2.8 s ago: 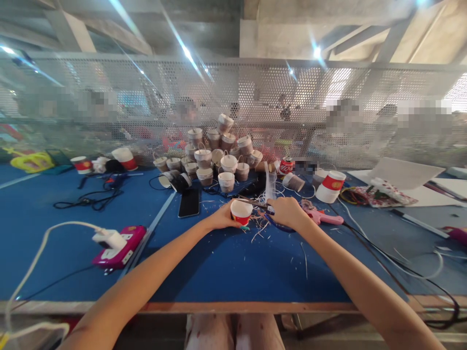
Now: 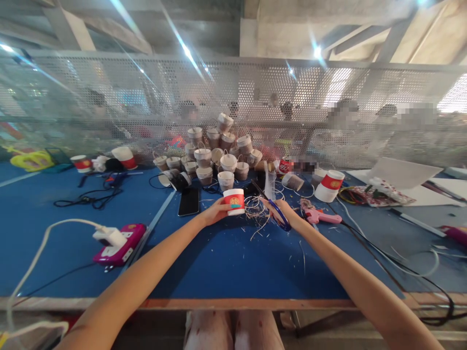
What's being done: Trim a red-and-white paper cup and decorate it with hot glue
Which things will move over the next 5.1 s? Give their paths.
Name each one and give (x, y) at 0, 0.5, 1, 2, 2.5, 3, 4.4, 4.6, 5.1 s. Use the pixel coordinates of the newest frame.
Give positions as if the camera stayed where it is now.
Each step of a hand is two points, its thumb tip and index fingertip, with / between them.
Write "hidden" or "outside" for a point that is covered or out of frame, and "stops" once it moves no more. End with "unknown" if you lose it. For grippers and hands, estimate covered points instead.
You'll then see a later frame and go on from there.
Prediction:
red-and-white paper cup: (234, 202) (232, 201) (232, 198) (232, 212) (235, 209) stops
blue-handled scissors: (273, 206) (279, 198) hidden hidden hidden hidden hidden hidden hidden
bundle of black cord: (252, 188) (252, 188) (252, 188) (246, 188) (251, 164) (256, 150) (267, 154) (264, 155) (254, 151)
left hand: (234, 207)/(239, 199) (236, 205)/(234, 197) (230, 197)/(228, 187) (236, 217)/(236, 192) (238, 214)/(237, 195) (246, 189)/(243, 180) (206, 178)/(202, 176) (220, 178)/(219, 168) (239, 181)/(239, 177)
right hand: (262, 202)/(269, 216) (272, 195)/(274, 208) unknown

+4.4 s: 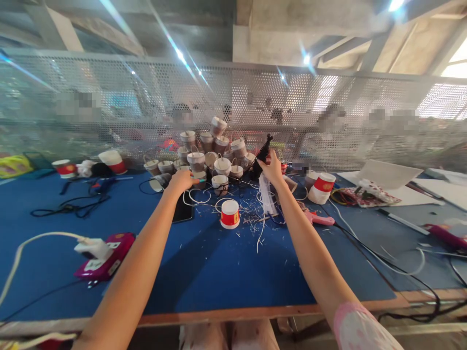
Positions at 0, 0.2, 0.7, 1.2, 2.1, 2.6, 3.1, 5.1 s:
bundle of black cord: (261, 157) (258, 159) (248, 155) (249, 156) (279, 153) (281, 162) (270, 164) (280, 162)
single black cord strand: hidden hidden hidden hidden (222, 166) (201, 163) (212, 186) (214, 160)
left hand: (199, 182)/(195, 180) (214, 182)/(213, 172) (233, 185)/(233, 181) (221, 164)/(230, 169) (165, 151)/(178, 159) (122, 154)/(127, 156) (170, 182)/(163, 182) unknown
right hand: (258, 161)/(262, 154) (256, 160)/(260, 153) (253, 151)/(261, 148) (260, 152)/(267, 154) (277, 152)/(283, 144) (279, 159)/(283, 152) (267, 163)/(269, 154) (280, 162)/(283, 153)

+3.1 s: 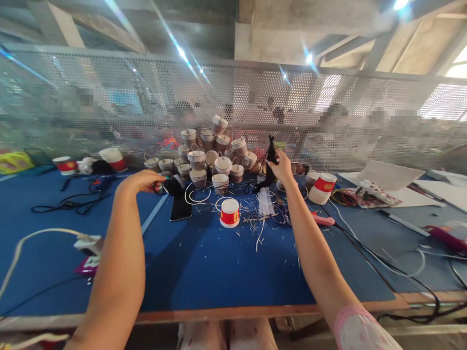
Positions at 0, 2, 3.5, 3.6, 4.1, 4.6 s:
bundle of black cord: (271, 163) (280, 161) (247, 194) stops
single black cord strand: (212, 185) (214, 159) (217, 172) (218, 172) (219, 168) (226, 168)
right hand: (268, 162)/(270, 153) (280, 161)/(284, 152) unknown

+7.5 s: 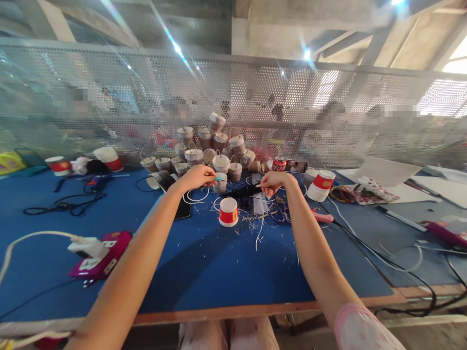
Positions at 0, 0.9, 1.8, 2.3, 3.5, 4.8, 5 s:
pink hot glue gun: (320, 216) (320, 216) (309, 215) (313, 205) (264, 210) stops
left hand: (219, 179)/(218, 183) (234, 186)/(234, 187) (222, 227)/(220, 229) (231, 220)/(223, 196) (236, 219)/(232, 201) (238, 217)/(227, 201) (239, 216)/(231, 200)
right hand: (253, 190)/(264, 193) (246, 196)/(250, 204) (311, 219)/(303, 203) (314, 210)/(312, 202) (251, 216)/(254, 217) (256, 216)/(255, 212) (254, 219)/(253, 215)

